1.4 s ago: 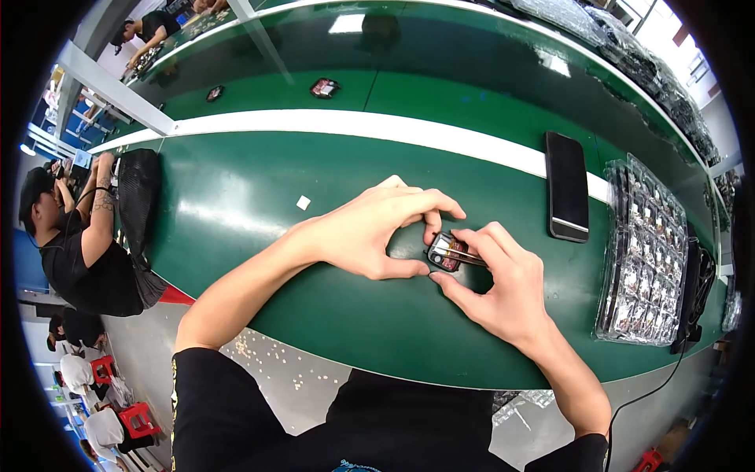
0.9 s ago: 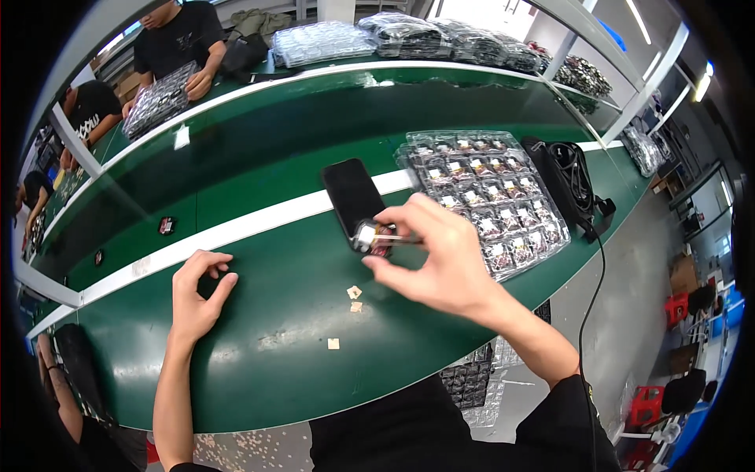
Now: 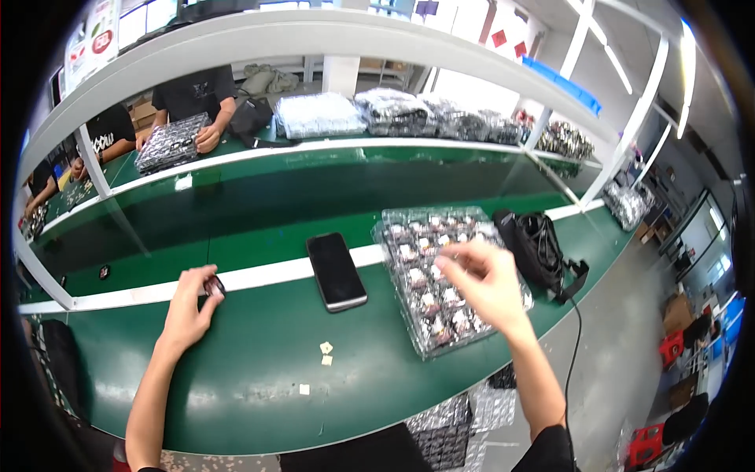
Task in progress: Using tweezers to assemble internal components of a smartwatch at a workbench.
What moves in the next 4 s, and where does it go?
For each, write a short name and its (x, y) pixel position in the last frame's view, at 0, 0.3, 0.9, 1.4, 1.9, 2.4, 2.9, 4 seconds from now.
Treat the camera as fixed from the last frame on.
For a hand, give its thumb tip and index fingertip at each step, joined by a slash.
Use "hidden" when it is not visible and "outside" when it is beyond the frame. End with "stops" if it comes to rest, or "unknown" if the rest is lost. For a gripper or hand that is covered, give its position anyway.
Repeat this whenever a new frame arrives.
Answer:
metal tweezers: (345, 311) (338, 314) (296, 329) (302, 331) (296, 342) (296, 340) (295, 339) (289, 346)
open black smartwatch case: (445, 270) (469, 262) stops
open black smartwatch case: (214, 287) (249, 324) (249, 336) (258, 335) (266, 347) (262, 346) (263, 343) (259, 351)
left hand: (216, 296)/(212, 269) (265, 343)/(258, 308) (253, 356)/(248, 319) (256, 356)/(254, 319) (264, 373)/(262, 335) (262, 372)/(260, 333) (261, 366)/(257, 329) (258, 374)/(258, 341)
right hand: (440, 267)/(444, 256) (337, 322)/(332, 307) (292, 334)/(285, 320) (298, 336)/(292, 322) (297, 345)/(290, 337) (294, 343)/(288, 336) (295, 343)/(281, 327) (291, 350)/(282, 342)

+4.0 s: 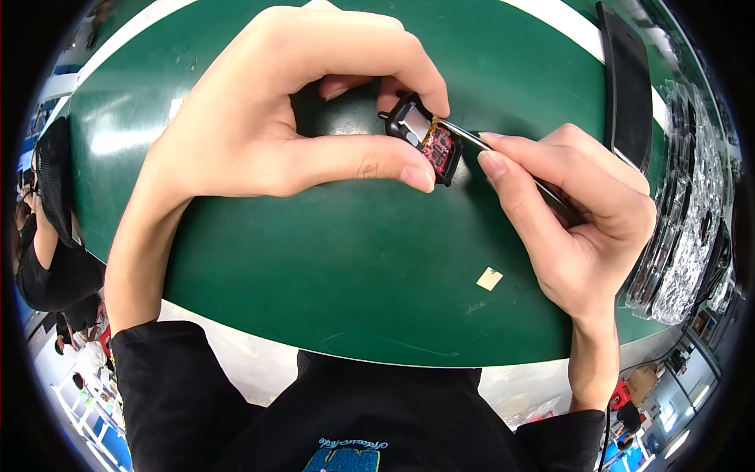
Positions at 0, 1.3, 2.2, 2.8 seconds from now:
metal tweezers: (501, 159) (579, 190) (721, 186) (665, 168)
open black smartwatch case: (423, 139) (536, 175) (712, 174) hidden
open black smartwatch case: (112, 8) (112, 8) outside (477, 123)
left hand: (391, 191)/(428, 110) (365, 47)/outside (346, 10)/outside (435, 162)/(474, 53)
right hand: (496, 167)/(490, 142) (523, 211)/(581, 164) (717, 177)/(716, 187) (658, 191)/(646, 161)

